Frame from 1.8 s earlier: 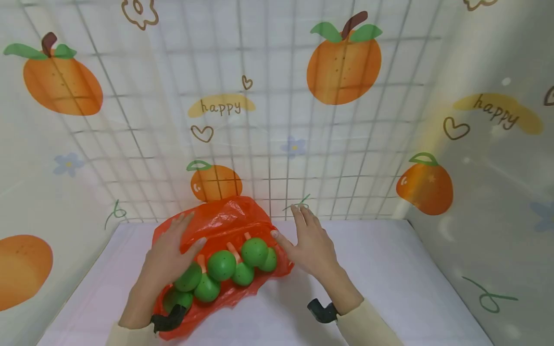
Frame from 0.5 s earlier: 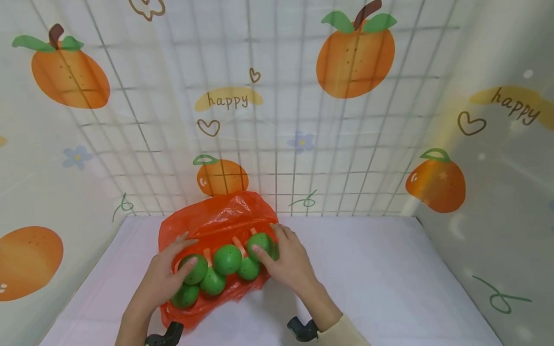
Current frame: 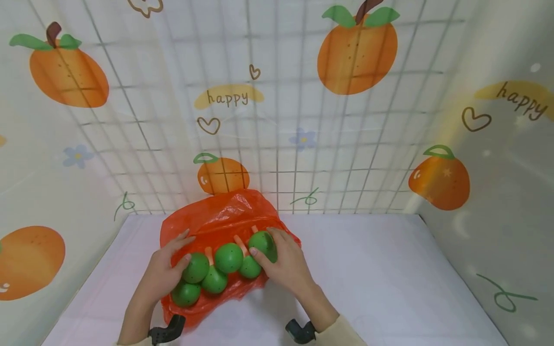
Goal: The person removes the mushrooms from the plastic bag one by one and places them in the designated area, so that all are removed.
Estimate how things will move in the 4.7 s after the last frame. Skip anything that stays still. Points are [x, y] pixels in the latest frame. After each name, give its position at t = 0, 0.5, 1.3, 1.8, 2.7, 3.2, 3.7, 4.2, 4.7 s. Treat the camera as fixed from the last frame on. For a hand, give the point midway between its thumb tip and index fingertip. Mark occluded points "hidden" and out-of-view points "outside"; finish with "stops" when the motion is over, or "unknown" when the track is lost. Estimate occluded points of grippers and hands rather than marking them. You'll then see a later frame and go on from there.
green-capped toy mushroom: [261, 244] [261, 244] [261, 243] [261, 243] [261, 239] [269, 232] [292, 218] [323, 211] [336, 219]
left hand: [215, 244] [214, 240] [211, 238] [210, 237] [206, 235] stops
right hand: [277, 236] [278, 236] [279, 238] [281, 239] [283, 234] [292, 227] [315, 215] [346, 210] [359, 216]

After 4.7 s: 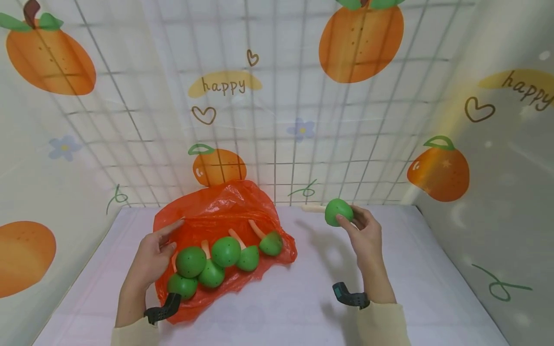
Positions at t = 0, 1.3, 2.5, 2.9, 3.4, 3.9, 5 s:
green-capped toy mushroom: [335, 212] [342, 224] [345, 228] [346, 228] [347, 229] [344, 232] [340, 234]
right hand: [358, 209] [366, 222] [371, 226] [372, 226] [372, 226] [374, 224] [376, 208]

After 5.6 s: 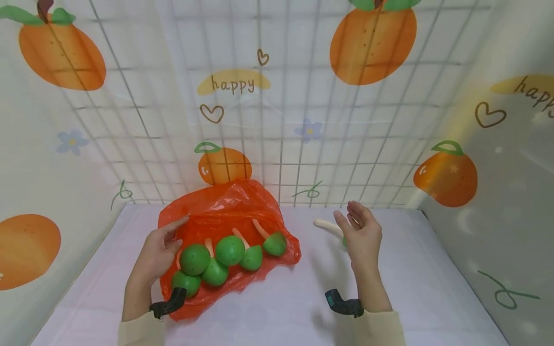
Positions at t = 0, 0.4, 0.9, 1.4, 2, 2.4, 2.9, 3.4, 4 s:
right hand: [358, 205] [336, 205] [295, 212] [269, 226] [257, 237] [253, 242] [251, 244] [252, 240] [256, 234]

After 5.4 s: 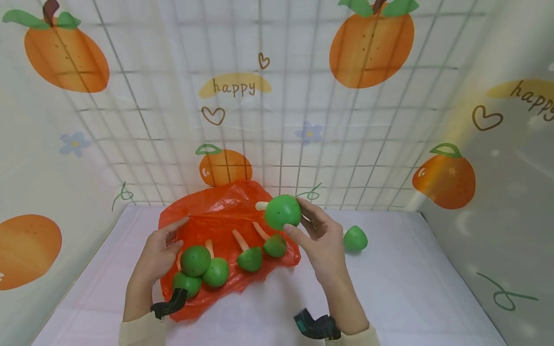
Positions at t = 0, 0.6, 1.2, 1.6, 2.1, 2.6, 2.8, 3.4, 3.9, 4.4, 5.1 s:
green-capped toy mushroom: [281, 212] [309, 206] [319, 212] [319, 217] [319, 220] [323, 222] [323, 223] [324, 225] [327, 228] [327, 233] [327, 236]
right hand: [308, 210] [333, 205] [342, 210] [341, 214] [340, 219] [344, 221] [345, 221] [345, 223] [346, 225] [344, 228] [343, 233]

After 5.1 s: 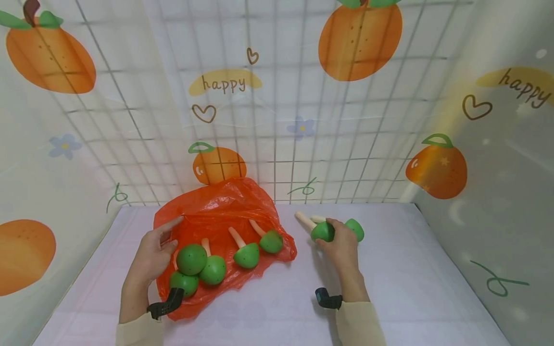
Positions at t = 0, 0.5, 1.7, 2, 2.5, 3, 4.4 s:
right hand: [338, 227] [342, 226] [332, 211] [320, 209] [297, 215] [269, 224] [211, 250]

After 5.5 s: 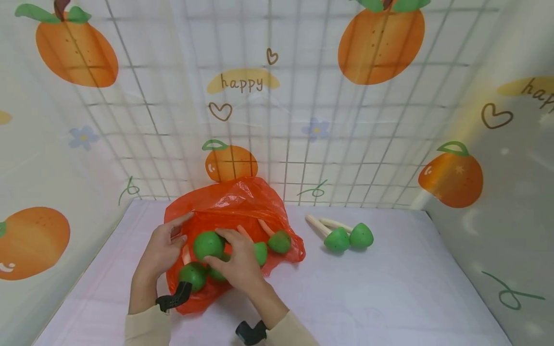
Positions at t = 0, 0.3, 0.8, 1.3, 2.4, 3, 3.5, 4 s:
green-capped toy mushroom: [208, 247] [214, 242] [232, 227] [265, 212] [353, 200] [377, 210] [385, 219] [388, 226]
right hand: [230, 239] [237, 234] [255, 222] [288, 209] [371, 200] [396, 209] [402, 217] [405, 223]

